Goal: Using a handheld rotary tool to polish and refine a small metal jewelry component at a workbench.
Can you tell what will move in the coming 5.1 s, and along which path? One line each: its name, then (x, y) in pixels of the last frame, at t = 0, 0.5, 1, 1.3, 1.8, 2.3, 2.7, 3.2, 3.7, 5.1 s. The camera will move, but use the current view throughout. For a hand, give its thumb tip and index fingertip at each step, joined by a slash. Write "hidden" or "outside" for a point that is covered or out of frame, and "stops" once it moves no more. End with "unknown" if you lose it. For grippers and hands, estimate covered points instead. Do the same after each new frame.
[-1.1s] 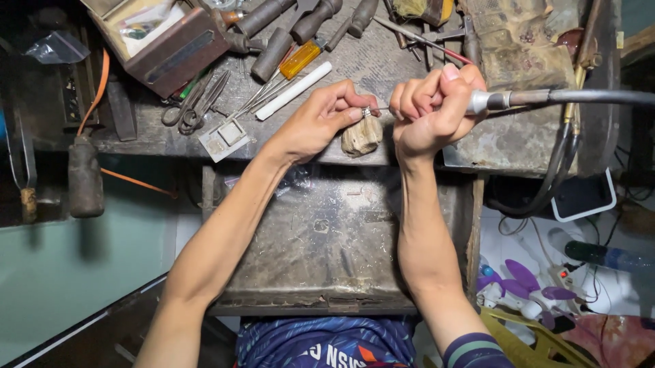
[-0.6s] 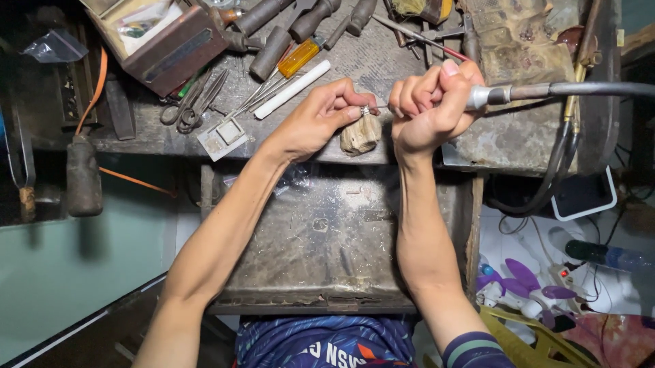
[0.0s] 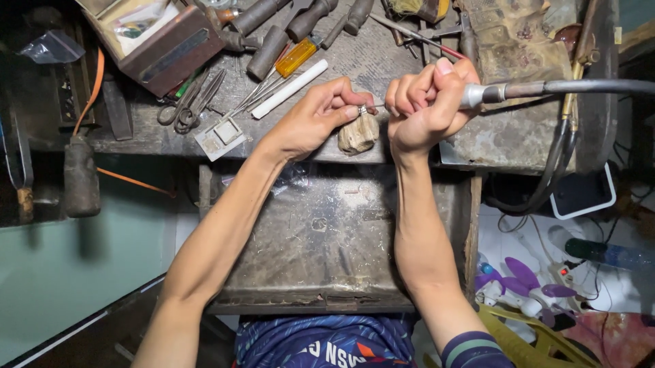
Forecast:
flex-shaft rotary tool handpiece: (472, 95) (474, 96) (475, 95) (497, 110) (496, 111) (502, 112) (504, 111) (492, 111) (485, 109) (480, 110)
small silver ring: (363, 109) (364, 110) (364, 109) (362, 110) (363, 109) (348, 92) (340, 101) hidden hidden (364, 109)
white cylindrical stick: (290, 89) (290, 89) (290, 89) (290, 89) (290, 89) (290, 89) (296, 83) (336, 104) (347, 111) (280, 93)
left hand: (358, 112)/(352, 110) (358, 111)/(353, 112) (356, 113)/(350, 112) (356, 111)/(361, 101) (355, 113)/(362, 104) (342, 98)/(343, 87) (317, 96)/(313, 78) (347, 110)/(341, 106) (353, 112)/(352, 113) (358, 111)/(362, 102)
right hand: (442, 66)/(441, 93) (445, 66)/(442, 93) (446, 67)/(444, 93) (474, 75)/(467, 100) (473, 76)/(466, 103) (480, 74)/(468, 104) (483, 74)/(469, 102) (479, 71)/(460, 101) (468, 70)/(455, 101) (456, 72)/(451, 103)

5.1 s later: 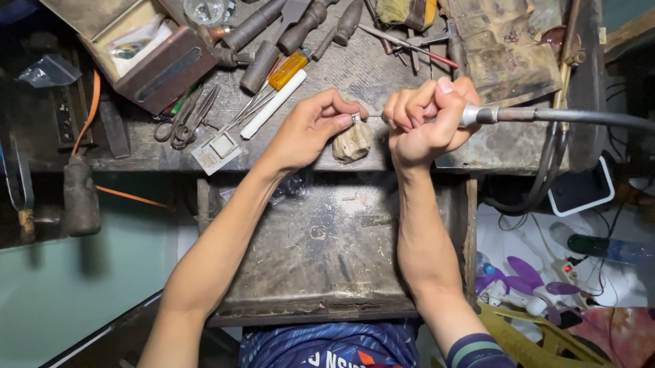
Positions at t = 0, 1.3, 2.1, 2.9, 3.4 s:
flex-shaft rotary tool handpiece: (469, 116) (458, 105) (460, 103) (459, 106) (493, 111)
left hand: (350, 120)/(354, 110) (352, 122)/(347, 123) stops
right hand: (443, 79)/(440, 109) (425, 78)/(429, 104) (427, 77)/(431, 102) (427, 79)/(431, 104) (465, 82)/(455, 108)

